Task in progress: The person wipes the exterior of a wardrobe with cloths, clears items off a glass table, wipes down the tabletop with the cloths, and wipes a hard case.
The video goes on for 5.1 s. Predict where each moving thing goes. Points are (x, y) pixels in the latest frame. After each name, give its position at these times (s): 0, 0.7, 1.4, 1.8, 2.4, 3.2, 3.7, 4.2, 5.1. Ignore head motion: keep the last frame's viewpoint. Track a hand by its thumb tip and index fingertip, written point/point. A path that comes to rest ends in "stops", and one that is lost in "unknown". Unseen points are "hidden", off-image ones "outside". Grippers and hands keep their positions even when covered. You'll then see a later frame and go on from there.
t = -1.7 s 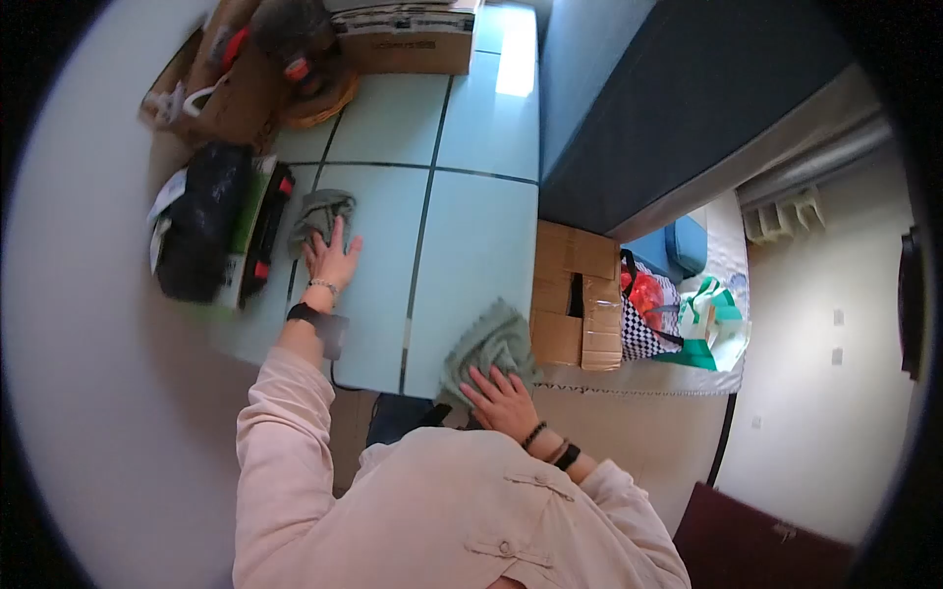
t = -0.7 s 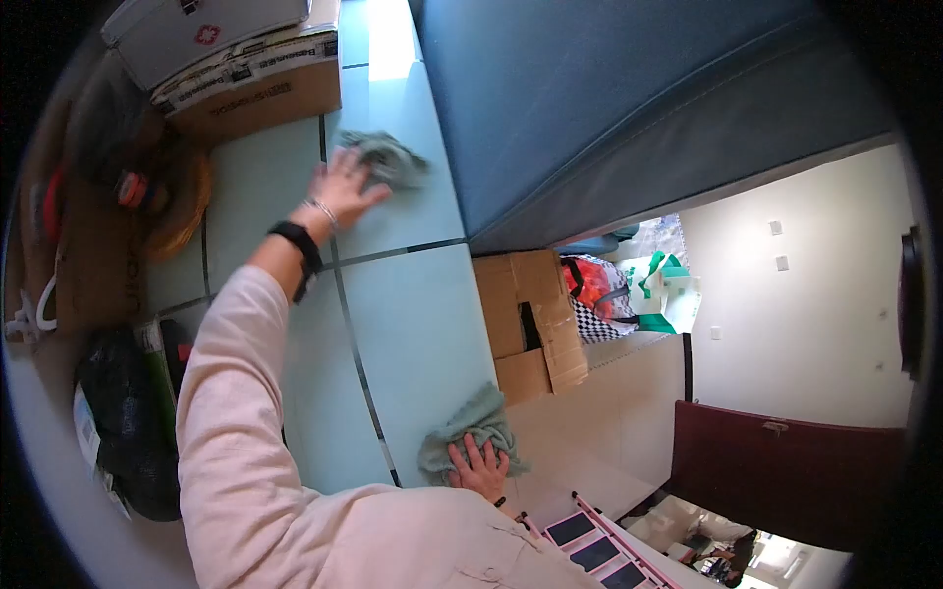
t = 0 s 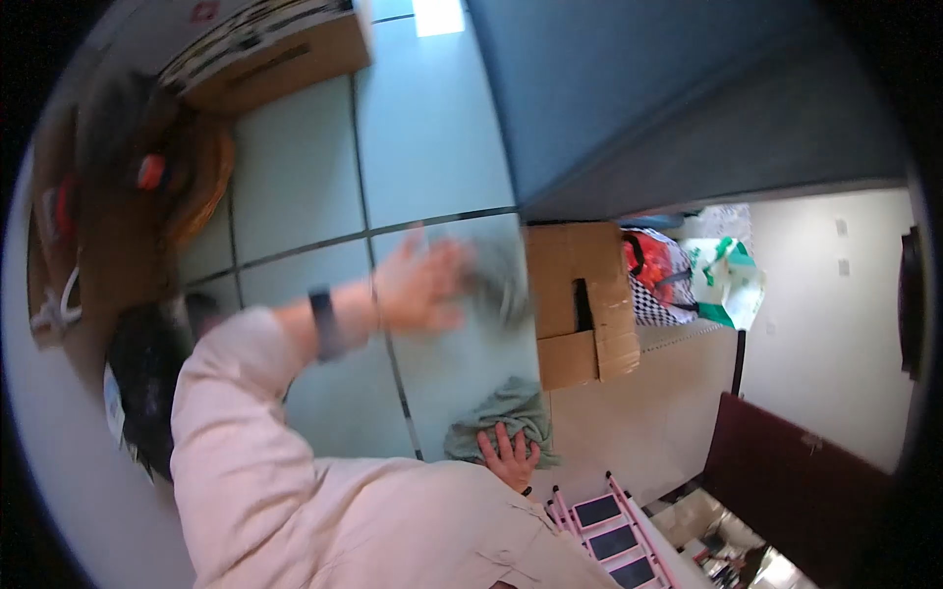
small grey-green cloth: (494, 280) (321, 350) (287, 401) (291, 402) (291, 402) (291, 402) (293, 398) (473, 369) (368, 97)
large green cloth: (504, 423) (456, 323) (292, 156) (368, 123) (444, 121) (503, 381) (531, 419) (490, 458) (482, 424)
left hand: (445, 317)/(459, 277) (353, 423)/(322, 385) (318, 455)/(305, 433) (316, 454)/(303, 432) (316, 452)/(299, 428) (309, 450)/(284, 427) (314, 425)/(283, 405) (505, 401)/(510, 362) (402, 104)/(393, 78)
right hand: (478, 456)/(480, 433) (437, 361)/(415, 331) (278, 212)/(266, 187) (348, 173)/(348, 141) (429, 173)/(428, 142) (467, 416)/(476, 378) (490, 468)/(491, 441) (472, 480)/(465, 459) (468, 466)/(461, 436)

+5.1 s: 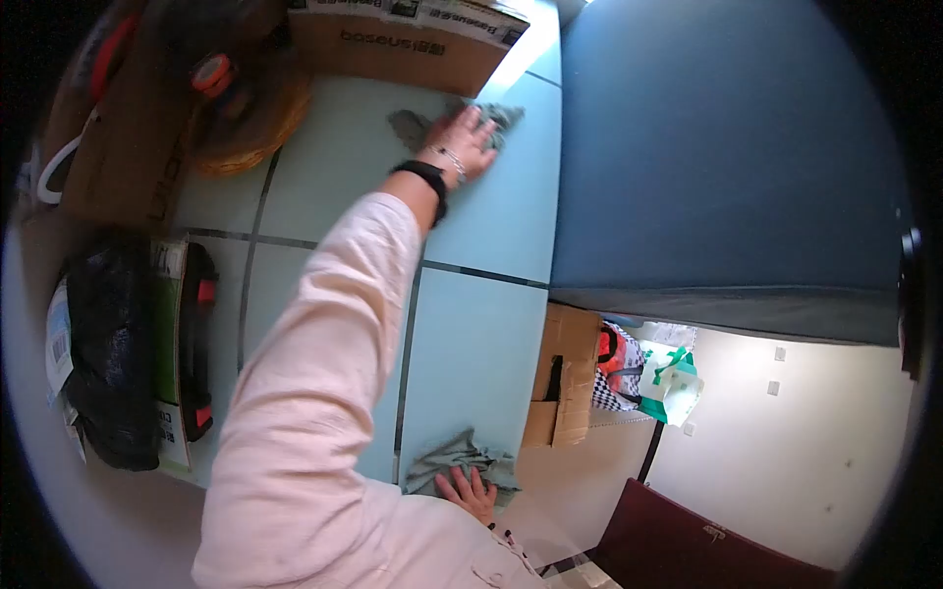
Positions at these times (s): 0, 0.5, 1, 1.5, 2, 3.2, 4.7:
small grey-green cloth: (460, 127) (335, 91) (288, 366) (248, 443) (247, 437) (242, 429) (242, 429)
large green cloth: (464, 468) (464, 468) (455, 476) (503, 382) (352, 364) stops
wicker basket holding a tray and glass: (243, 112) (243, 112) (243, 112) (243, 112) (243, 112) (285, 210) (561, 373)
left hand: (493, 152)/(492, 123) (356, 106)/(342, 84) (328, 392)/(300, 357) (277, 470)/(255, 441) (264, 468)/(245, 434) (270, 469)/(253, 437) (259, 441)/(235, 418)
right hand: (435, 504)/(437, 475) (433, 500)/(438, 474) (435, 505)/(442, 480) (466, 417)/(480, 382) (314, 272)/(327, 254) (341, 230)/(338, 219) (571, 404)/(569, 397)

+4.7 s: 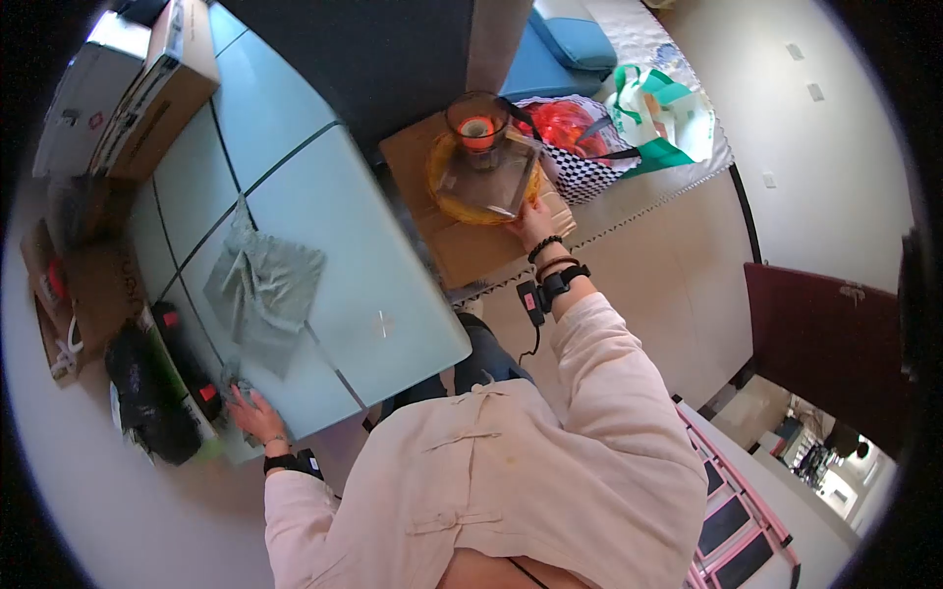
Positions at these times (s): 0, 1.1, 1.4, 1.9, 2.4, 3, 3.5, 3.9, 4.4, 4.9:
large green cloth: (265, 286) (267, 224) (218, 162) (166, 242) (213, 122) (190, 189) (179, 225) (209, 243) (173, 193) (190, 225)
wicker basket holding a tray and glass: (483, 174) (439, 154) stops
left hand: (252, 392)/(231, 385) (254, 408)/(233, 393) (251, 408)/(232, 392) (268, 411)/(249, 392) (274, 412)/(250, 394) (261, 410)/(239, 394) (260, 412)/(240, 394) (261, 411)/(241, 394) (273, 414)/(252, 396) (272, 413)/(250, 395)
right hand: (522, 197)/(517, 192) (248, 267)/(235, 239) (187, 206)/(187, 179) (168, 284)/(156, 281) (195, 160)/(193, 137) (184, 237)/(175, 220) (175, 260)/(168, 244) (198, 268)/(187, 257) (164, 218)/(161, 205) (178, 253)/(170, 245)

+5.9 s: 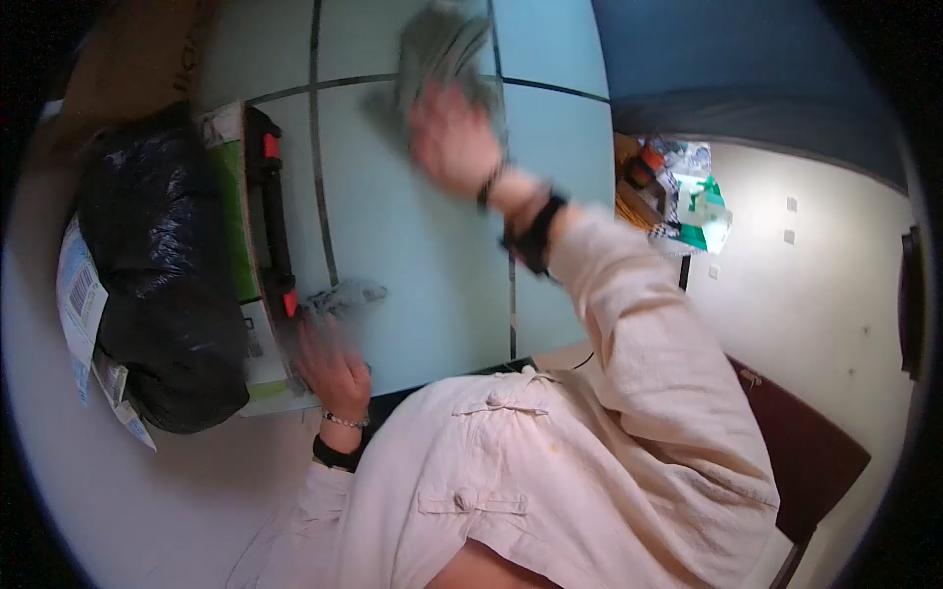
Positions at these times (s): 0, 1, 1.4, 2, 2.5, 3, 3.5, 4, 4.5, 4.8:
small grey-green cloth: (336, 309) (336, 309) (336, 309) (336, 309) (336, 309) (336, 323) (351, 334) (356, 320) stops
large green cloth: (438, 81) outside outside outside (575, 76) (579, 296) (579, 268) (494, 269) stops
left hand: (350, 348)/(330, 316) (354, 345)/(333, 316) (346, 360)/(316, 333) (348, 356)/(325, 326) (354, 340)/(331, 310) (363, 334)/(343, 307) (382, 349)/(363, 323) unknown
right hand: (425, 153)/(415, 114) (281, 37)/(272, 16) outside outside (570, 105)/(598, 88) (564, 332)/(583, 303) (576, 310)/(585, 278) (477, 335)/(473, 294) (472, 329)/(472, 287) (471, 329)/(472, 288)

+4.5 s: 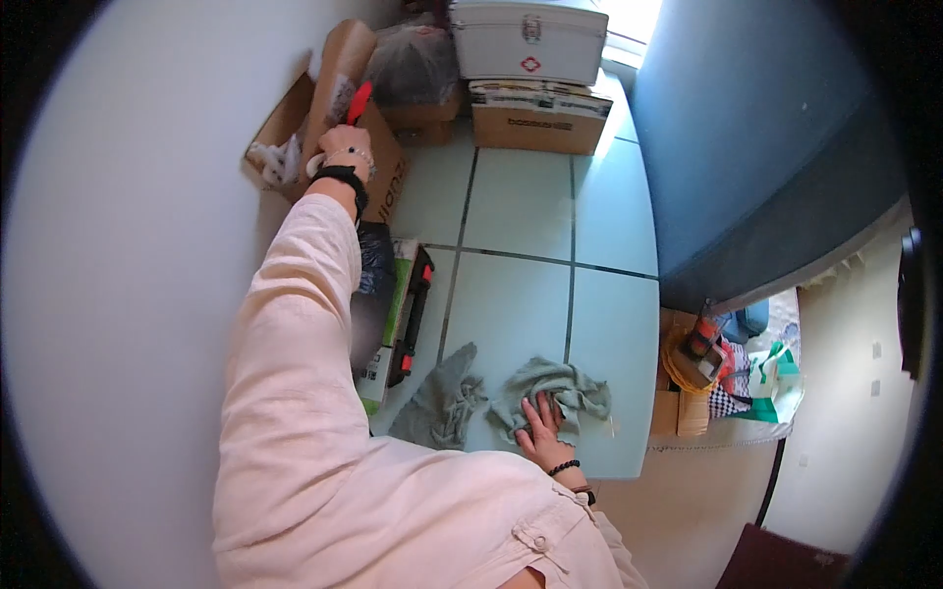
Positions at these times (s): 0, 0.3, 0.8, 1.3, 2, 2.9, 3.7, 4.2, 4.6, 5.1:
large green cloth: (550, 398) (550, 398) (550, 398) (550, 398) (578, 380) (392, 200) (437, 161) (443, 195) (454, 213) (500, 275)
open Ulanzi cardboard box with contents: (336, 155) (335, 145) (396, 138) (577, 166) (601, 170) stops
left hand: (354, 147)/(350, 145) (359, 142)/(352, 130) (402, 159)/(407, 145) (578, 194)/(591, 176) (588, 310)/(598, 269) (429, 439)/(427, 416) (423, 436)/(421, 409) (420, 443)/(418, 413) (431, 438)/(424, 412) (424, 424)/(415, 400)
right hand: (520, 433)/(527, 401) (519, 433)/(526, 402) (520, 436)/(529, 403) (520, 433)/(528, 401) (530, 386)/(530, 355) (378, 219)/(369, 210) (425, 172)/(431, 157) (449, 207)/(437, 195) (463, 252)/(451, 234) (494, 306)/(489, 283)

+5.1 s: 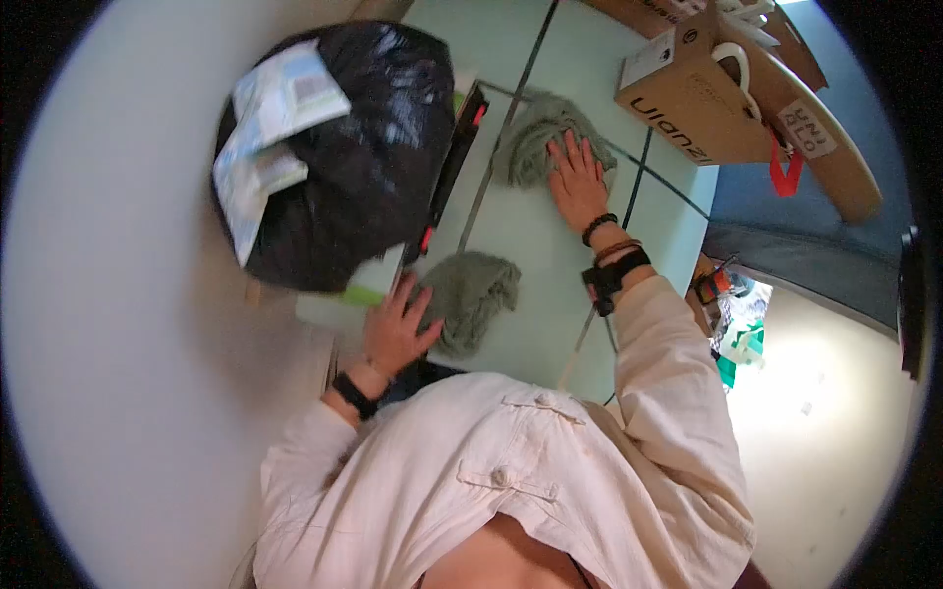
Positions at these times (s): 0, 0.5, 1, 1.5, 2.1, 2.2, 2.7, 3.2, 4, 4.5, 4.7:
small grey-green cloth: (464, 299) (551, 340) stops
large green cloth: (551, 143) (579, 296) (599, 320) stops
stuffed black plastic bag: (342, 155) (342, 155) (356, 149) (339, 128) (534, 211) (614, 249) (675, 260) stops
blue-white plastic packet: (287, 96) (287, 96) (287, 96) (309, 78) (499, 173) (537, 199) (633, 277) (599, 254) stops
blue-white plastic packet: (253, 188) (253, 188) hidden hidden hidden (482, 304) (514, 305) (551, 308) (580, 434) stops
green copy paper pack with white sheets: (386, 265) (386, 265) (386, 265) (386, 265) (386, 265) (386, 265) (386, 265) (386, 265) (343, 192) (652, 267) (698, 272)
left hand: (435, 320)/(428, 288) (356, 309)/(277, 283) (394, 232)/(324, 103) (347, 184)/(322, 136) (580, 230)/(594, 215) (650, 253)/(660, 247) (718, 313)/(725, 284) (562, 292)/(547, 252) (315, 268)/(313, 255) (545, 313)/(556, 285) (652, 274)/(650, 250)
right hand: (547, 183)/(547, 152) (579, 358)/(589, 331) (601, 377)/(618, 359) (600, 378)/(619, 360) (599, 377)/(618, 359) (602, 377)/(620, 359) (599, 374)/(617, 354) stops

